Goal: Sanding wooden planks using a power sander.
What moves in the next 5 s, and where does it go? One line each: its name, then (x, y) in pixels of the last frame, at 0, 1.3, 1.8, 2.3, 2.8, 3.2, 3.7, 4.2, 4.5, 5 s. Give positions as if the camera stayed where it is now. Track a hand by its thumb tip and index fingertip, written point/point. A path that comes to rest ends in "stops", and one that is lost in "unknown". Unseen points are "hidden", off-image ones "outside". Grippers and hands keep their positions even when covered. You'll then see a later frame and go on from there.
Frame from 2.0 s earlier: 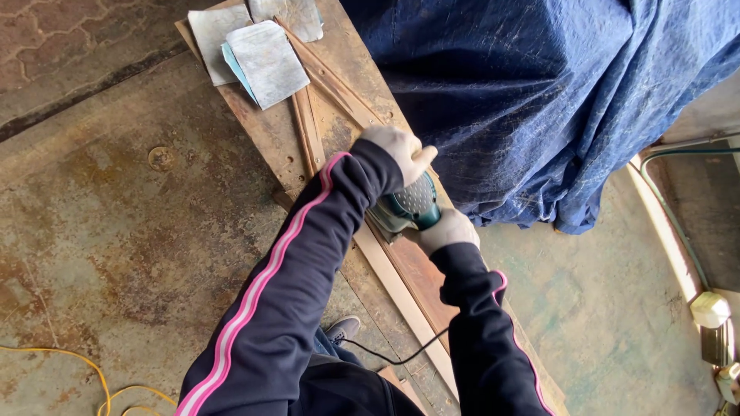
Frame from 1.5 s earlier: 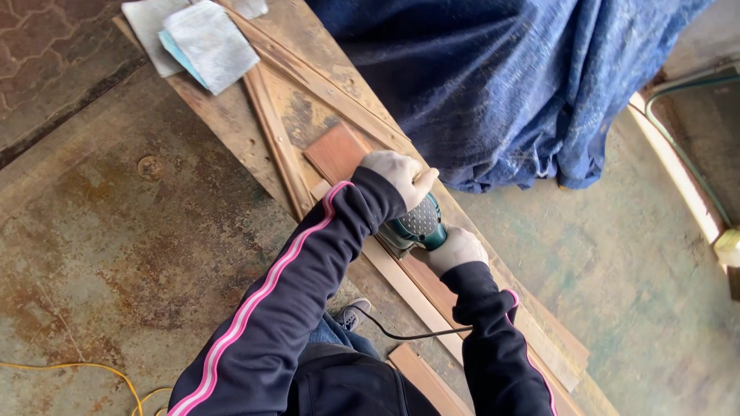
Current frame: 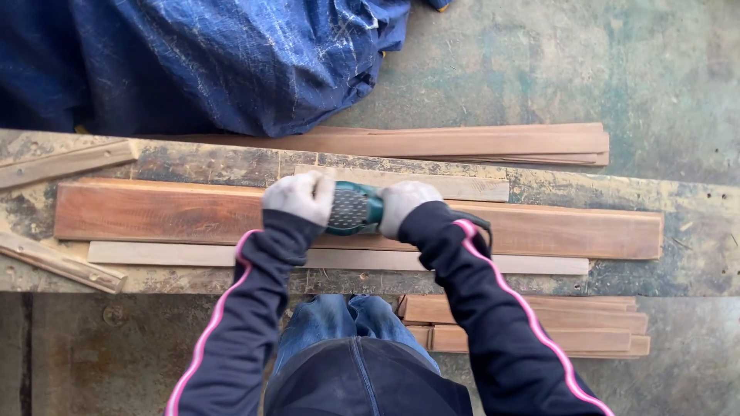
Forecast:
teal power sander: (349, 208) (479, 248) (298, 235) (355, 235) (424, 238) (304, 230) (198, 216) (97, 219) (14, 217) outside
left hand: (329, 172)/(324, 181) (472, 218)/(451, 226) (277, 198)/(273, 212) (334, 199)/(329, 209) (407, 207)/(393, 214) (264, 191)/(263, 206) (132, 181)/(142, 198) (15, 186)/(34, 203) outside outside
right hand: (381, 223)/(382, 209) (490, 267)/(501, 248) (324, 253)/(333, 230) (376, 252)/(387, 235) (439, 260)/(454, 238) (323, 248)/(328, 224) (224, 240)/(247, 213) (127, 247)/(143, 217) (47, 247)/(64, 213) outside/(13, 205)

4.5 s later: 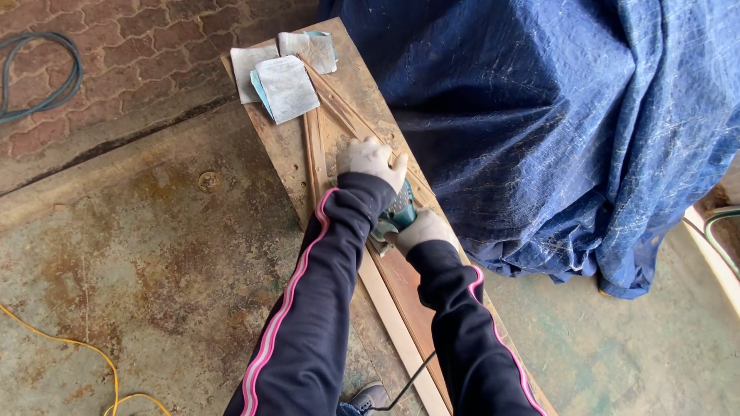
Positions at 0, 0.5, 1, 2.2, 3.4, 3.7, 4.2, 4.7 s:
teal power sander: (395, 206) (382, 167) (413, 249) outside (427, 299) (409, 261) (375, 190) (368, 176)
left hand: (402, 156)/(383, 161) (390, 113)/(373, 121) (424, 202)/(404, 204) outside (437, 257)/(418, 256) (414, 214)/(398, 216) (379, 141)/(364, 149) (373, 126)/(358, 131)
right hand: (385, 238)/(406, 226) (372, 200)/(398, 195) (402, 283)/(422, 273) outside (417, 332)/(441, 323) (399, 293)/(425, 286) (365, 223)/(392, 217) (358, 211)/(385, 206)

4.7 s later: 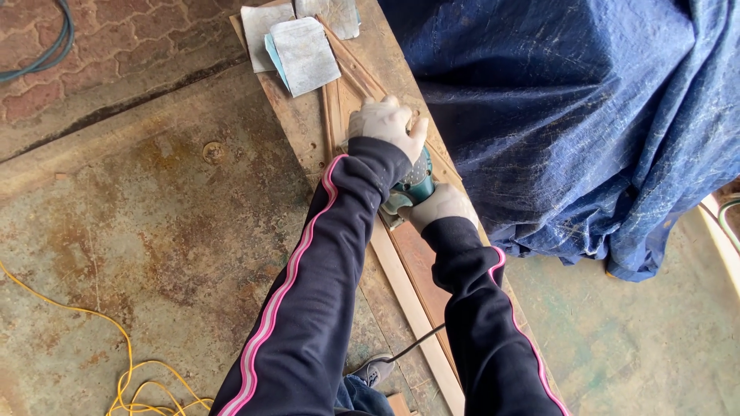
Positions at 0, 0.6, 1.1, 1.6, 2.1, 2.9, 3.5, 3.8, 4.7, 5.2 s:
teal power sander: (413, 174) (462, 303) (519, 398) outside (506, 365) (434, 166) (406, 126) (435, 182) outside outside
left hand: (425, 120)/(404, 123) (479, 255)/(455, 253) (553, 370)/(522, 353) outside/(551, 409) (544, 329)/(514, 319) (453, 108)/(433, 123) (423, 64)/(406, 82) (460, 122)/(440, 135) outside/(555, 402) outside
right hand: (400, 213)/(428, 207) (442, 327)/(465, 317) (494, 415)/(518, 412) outside (492, 388)/(516, 380) (428, 203)/(453, 198) (403, 167)/(426, 162) (427, 218)/(453, 212) outside outside

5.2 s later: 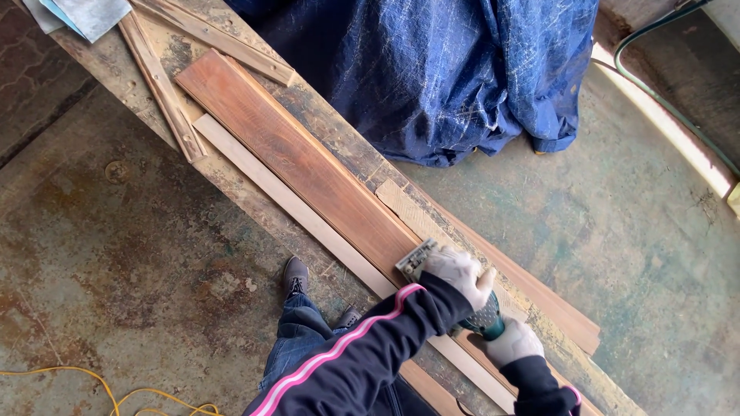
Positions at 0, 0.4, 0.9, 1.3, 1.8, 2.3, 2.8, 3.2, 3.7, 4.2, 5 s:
teal power sander: (480, 312) (404, 247) (411, 257) (488, 339) (488, 351) (419, 265) (449, 291) (494, 326) (500, 345) (454, 303) (319, 190)
left hand: (492, 272)/(470, 273) (412, 202)/(395, 212) (417, 214)/(399, 224) (498, 300)/(477, 302) (503, 315)/(482, 314) (428, 228)/(414, 232) (460, 253)/(444, 256) (520, 302)/(498, 299) (517, 312)/(502, 300) (464, 279)/(447, 278) (320, 133)/(315, 149)
right hand: (468, 337)/(490, 331) (412, 274)/(420, 261) (411, 284)/(427, 269) (482, 363)/(500, 355) (482, 374)/(497, 360) (428, 295)/(436, 278) (451, 317)/(462, 303) (489, 350)/(499, 340) unknown

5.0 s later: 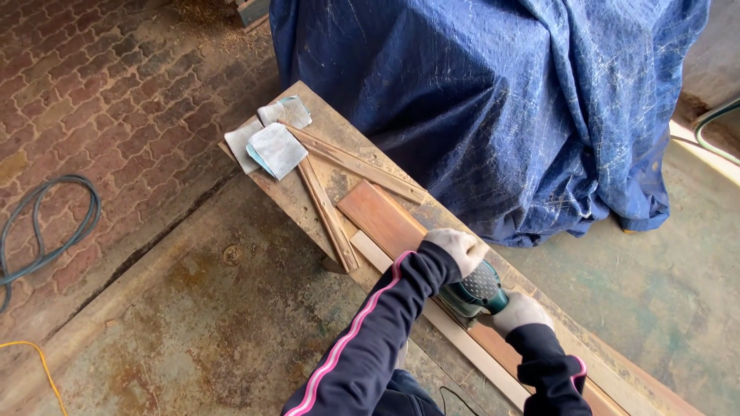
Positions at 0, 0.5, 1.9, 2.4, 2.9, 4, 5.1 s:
teal power sander: (474, 287) (433, 229) (488, 290) (503, 299) (434, 227) (500, 319) (424, 243)
left hand: (486, 242)/(472, 251) (439, 191)/(432, 200) (504, 248)/(489, 256) (512, 256)/(496, 263) (435, 186)/(427, 199) (506, 275)/(494, 276) (426, 205)/(418, 211)
right hand: (476, 317)/(490, 307) (437, 260)/(454, 251) (485, 323)/(499, 317) (504, 335)/(520, 326) (443, 259)/(460, 252) (501, 351)/(516, 341) (432, 268)/(448, 262)

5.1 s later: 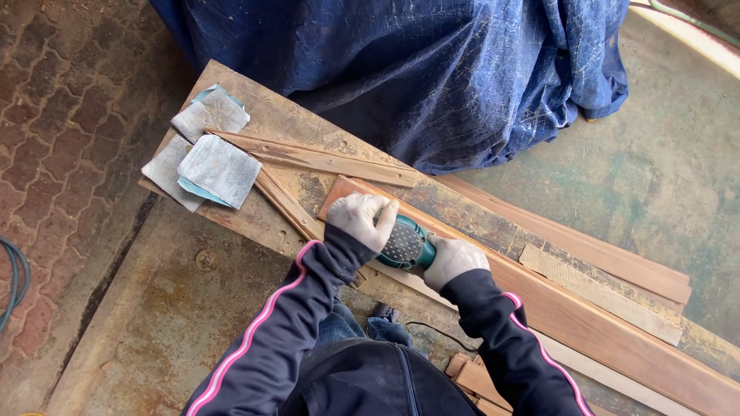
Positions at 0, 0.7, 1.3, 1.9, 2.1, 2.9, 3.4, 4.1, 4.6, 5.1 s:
teal power sander: (401, 244) (405, 243) (497, 281) (378, 200) (392, 205) (324, 188) (344, 191) (389, 208) (386, 210) (504, 291)
left hand: (394, 204)/(385, 209) (396, 201)/(389, 206) (500, 244)/(481, 241) (373, 151)/(366, 161) (387, 157)/(379, 170) (310, 140)/(308, 150) (334, 144)/(326, 159) (391, 162)/(379, 172) (383, 164)/(373, 176) (509, 249)/(487, 252)
right hand: (415, 268)/(429, 252) (412, 270)/(426, 251) (496, 307)/(514, 293) (391, 229)/(406, 216) (405, 232)/(420, 219) (338, 216)/(351, 196) (355, 221)/(374, 207) (393, 235)/(412, 221) (395, 242)/(407, 226) (502, 316)/(520, 308)

